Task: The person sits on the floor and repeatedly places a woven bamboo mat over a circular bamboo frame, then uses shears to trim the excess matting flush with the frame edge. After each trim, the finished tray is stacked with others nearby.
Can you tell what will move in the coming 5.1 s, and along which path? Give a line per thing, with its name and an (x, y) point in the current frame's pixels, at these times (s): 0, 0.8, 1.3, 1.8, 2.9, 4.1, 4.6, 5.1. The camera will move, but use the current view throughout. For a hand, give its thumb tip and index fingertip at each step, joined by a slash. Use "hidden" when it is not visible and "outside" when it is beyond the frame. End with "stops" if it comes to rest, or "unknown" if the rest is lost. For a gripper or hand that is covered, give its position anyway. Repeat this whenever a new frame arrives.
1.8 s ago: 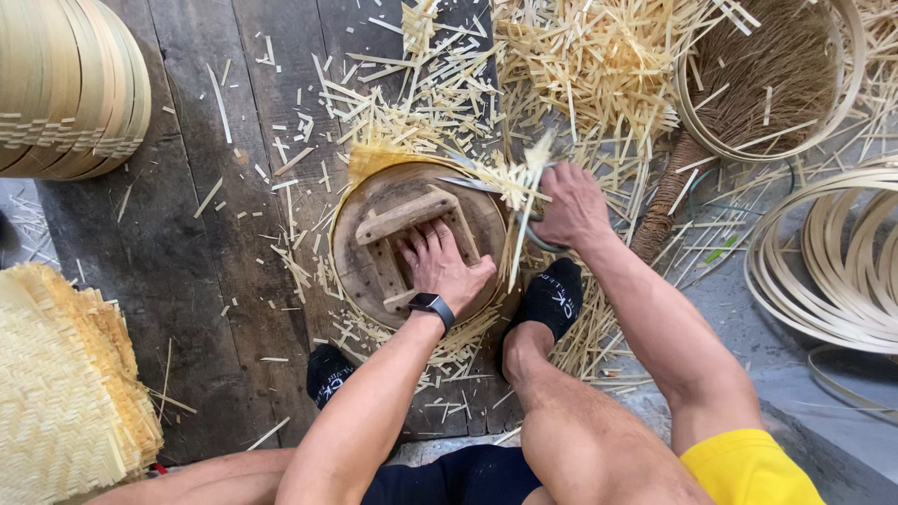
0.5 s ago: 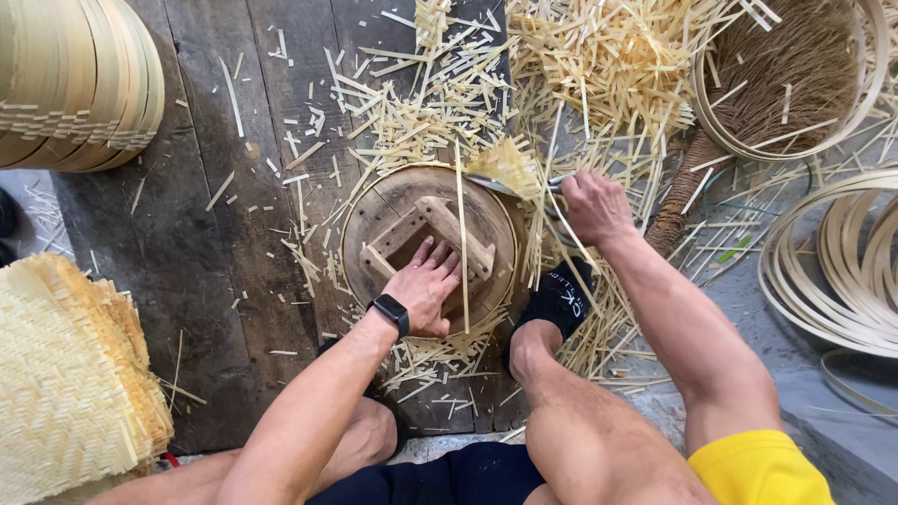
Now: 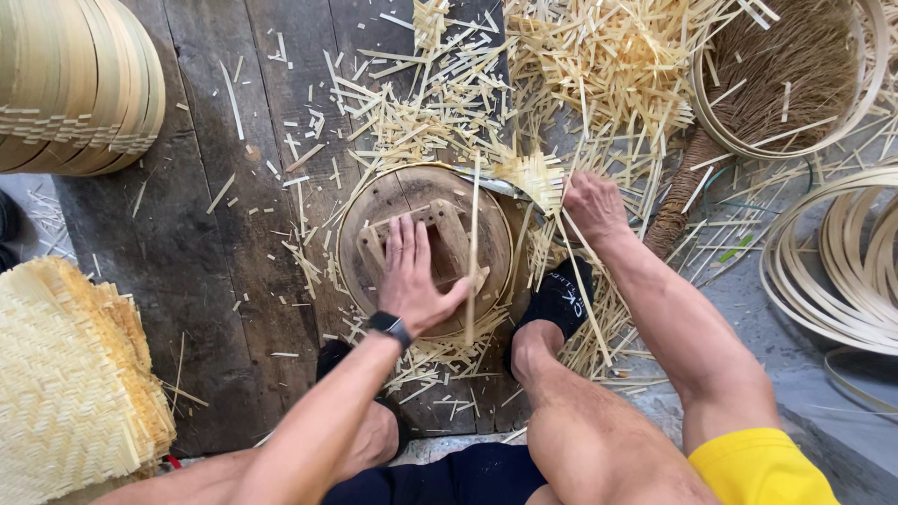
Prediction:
metal shears: (530, 192) (513, 186) (507, 181) (619, 115) (593, 122) stops
round wooden stool mold: (424, 250) (419, 248) (420, 246) (424, 250) (424, 250) (414, 188) (413, 190) (495, 211)
round woven bamboo tray: (424, 251) (419, 250) (420, 247) (418, 252) (430, 249) (412, 190) (409, 204) (415, 172)
left hand: (470, 275)/(415, 214) (467, 280)/(440, 213) (457, 296)/(457, 227) (454, 213)/(453, 191) (388, 184)/(377, 176) (402, 277)/(399, 280) (359, 235)/(354, 241) (377, 245)/(374, 195)
right hand: (576, 184)/(573, 179) (553, 193)/(560, 190) (533, 184)/(536, 185) (607, 170)/(657, 142) (512, 251)/(517, 249) (495, 225)/(500, 226) (453, 211)/(461, 188) (551, 196)/(516, 180)

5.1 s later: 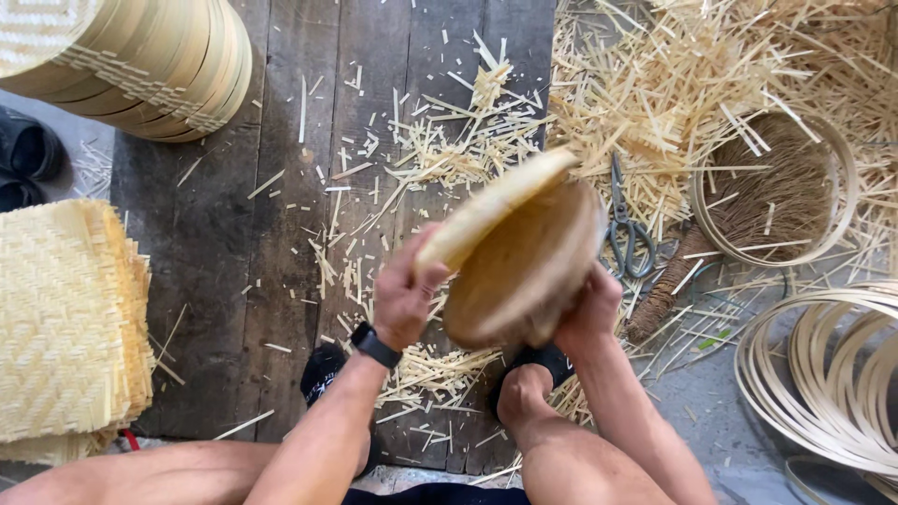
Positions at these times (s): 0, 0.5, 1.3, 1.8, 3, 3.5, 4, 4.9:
round wooden stool mold: (530, 267) (547, 314) (457, 229) (457, 229) (457, 229) (457, 229) (457, 229) hidden
round woven bamboo tray: (491, 213) (397, 201) (215, 23) outside hidden hidden hidden hidden
square woven bamboo mat: (53, 323) (53, 323) (53, 323) (53, 323) outside outside outside (462, 242)
left hand: (435, 268)/(436, 229) (331, 184)/(316, 185) (218, 136)/(241, 130) (43, 36)/(46, 7) (124, 332)/(42, 331) (101, 320)/(112, 328) (80, 296)/(67, 291) (385, 251)/(377, 247)
right hand: (581, 264)/(553, 245) (604, 316)/(570, 297) (550, 288)/(520, 278) (537, 290)/(514, 296) (537, 289)/(519, 294) (536, 291)/(515, 293) (541, 294)/(522, 293) (541, 278)/(548, 271)

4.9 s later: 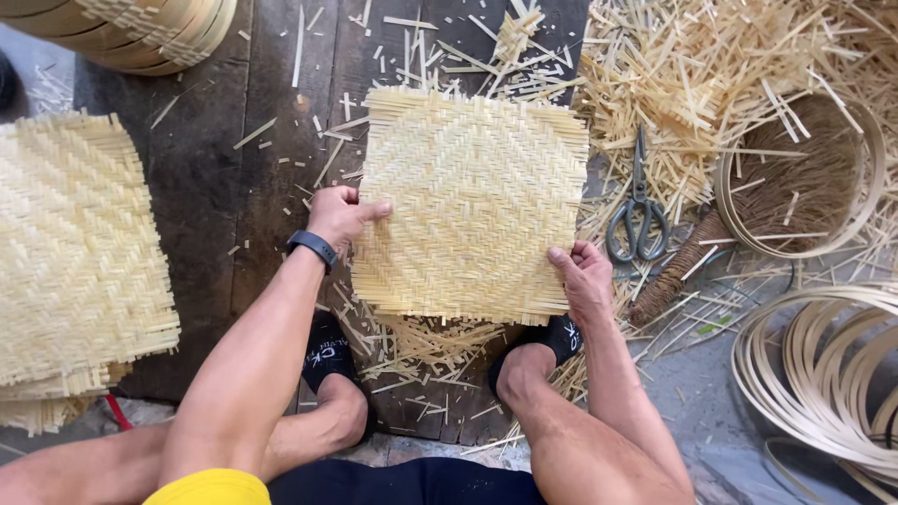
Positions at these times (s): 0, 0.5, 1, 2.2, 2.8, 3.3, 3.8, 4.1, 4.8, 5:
square woven bamboo mat: (470, 205) (471, 195) (478, 192) (456, 184) (465, 209) stops
thin bamboo hoop: hidden hidden hidden (869, 184) (599, 230) (518, 245) (480, 203) (461, 211) stops
left hand: (388, 207)/(378, 202) (393, 202)/(379, 204) (401, 195)/(386, 190) (387, 179)/(365, 161) (416, 109)/(463, 127) (369, 175)/(387, 199) (351, 153)/(371, 173) (373, 186)/(364, 181) (377, 203)/(369, 194) (378, 202)/(370, 195)
right hand: (552, 249)/(558, 242) (467, 263)/(477, 213) (472, 262)/(485, 211) (796, 239)/(802, 238) (785, 282)/(779, 273) (693, 204)/(645, 208) (611, 203)/(610, 194) (557, 224)/(564, 209) (551, 223)/(561, 213) (551, 224)/(558, 216)

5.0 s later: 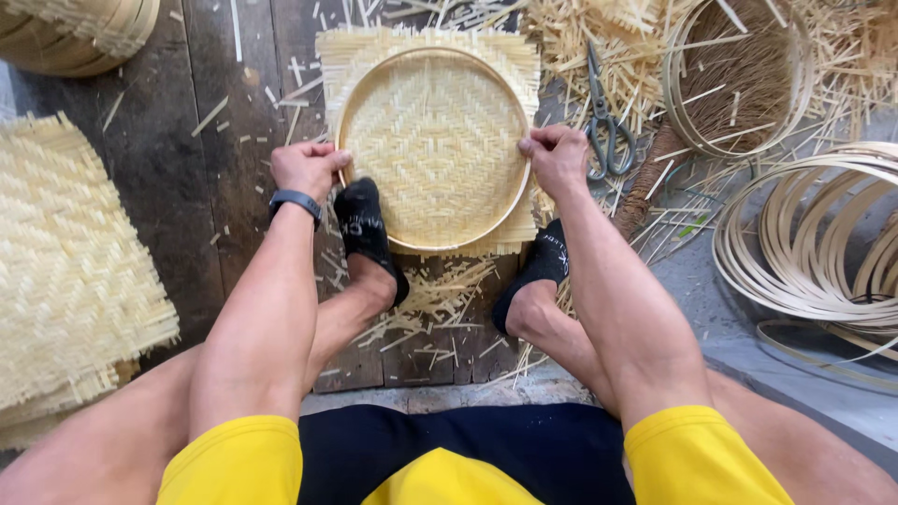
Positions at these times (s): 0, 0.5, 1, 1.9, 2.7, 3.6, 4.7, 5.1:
square woven bamboo mat: (431, 143) (431, 143) (437, 135) (440, 137) (438, 156) (440, 143) (462, 142) (455, 156)
thin bamboo hoop: (434, 149) (426, 151) (441, 138) (440, 134) (438, 153) (441, 146) (465, 143) (457, 157)
left hand: (345, 154)/(335, 149) (338, 155)/(329, 148) (440, 34)/(435, 18) (434, 25)/(433, 38) (380, 61)/(371, 108) (332, 108)/(347, 122) (431, 159)/(388, 106) (433, 153)/(390, 102)
right hand: (522, 142)/(527, 134) (515, 146)/(521, 137) (394, 240)/(399, 177) (484, 8)/(490, 29) (516, 65)/(508, 104) (539, 136)/(537, 143) (484, 125)/(494, 63) (516, 122)/(520, 97)

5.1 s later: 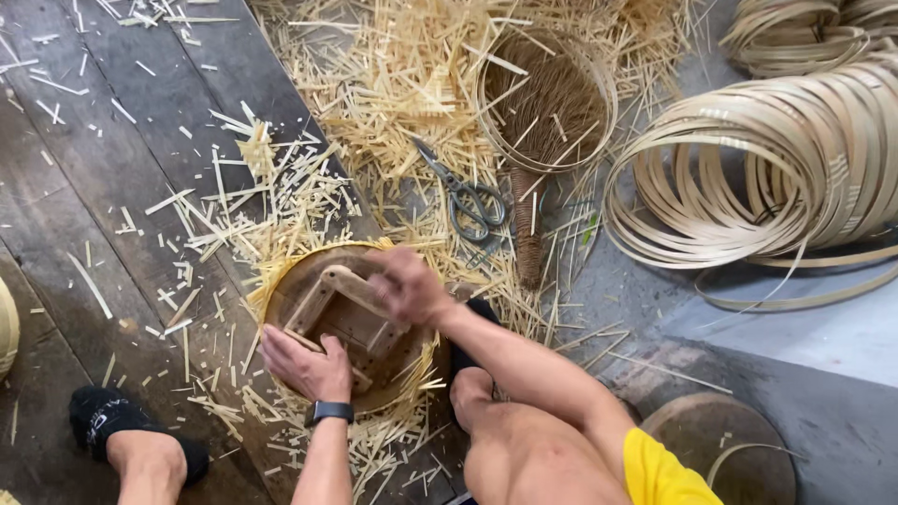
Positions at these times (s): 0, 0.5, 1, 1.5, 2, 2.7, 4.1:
metal shears: (457, 188) (462, 233) (423, 272) (397, 259) (397, 257) (414, 263) (405, 264)
round wooden stool mold: (347, 327) (327, 344) (327, 336) (326, 337) (326, 342) (332, 346) (324, 354)
square woven bamboo mat: (347, 324) (330, 340) (328, 331) (329, 334) (326, 342) (332, 346) (321, 355)
thin bamboo hoop: (347, 327) (327, 344) (327, 336) (326, 337) (326, 342) (332, 346) (324, 354)
left hand: (323, 337)/(258, 324) (385, 327)/(326, 291) (385, 331)/(340, 290) (384, 349)/(351, 296) (363, 385)/(376, 321) (398, 371)/(350, 323) (384, 348)/(313, 318)
right hand: (373, 281)/(364, 260) (480, 275)/(492, 247) (439, 294)/(457, 265) (421, 269)/(434, 249) (417, 265)/(431, 250) (432, 275)/(444, 250) (427, 278)/(439, 251)

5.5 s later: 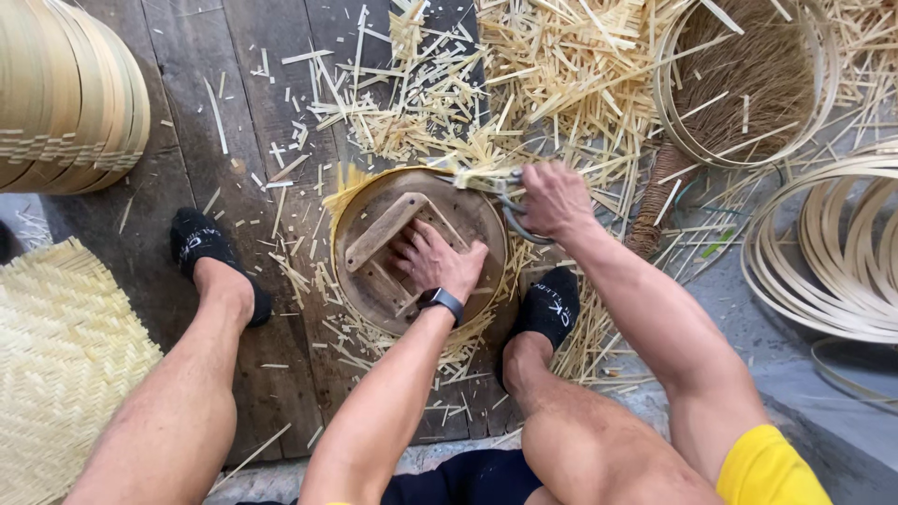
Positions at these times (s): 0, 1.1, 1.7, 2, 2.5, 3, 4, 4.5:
metal shears: (498, 184) (515, 198) (489, 193) (508, 204) (512, 207) (550, 177) (594, 174) (594, 174)
left hand: (479, 249)/(415, 221) (451, 313)/(447, 243) (481, 258)/(409, 219) (474, 273)/(421, 217) (478, 274)/(424, 217) (473, 286)/(444, 227) (372, 189)/(362, 198) (347, 238)/(337, 252)
right hand: (516, 206)/(540, 190) (545, 213)/(554, 192) (512, 215)/(539, 188) (539, 219)/(551, 204) (531, 225)/(551, 202) (555, 204)/(579, 205) (500, 264)/(508, 264) (503, 271)/(508, 266)

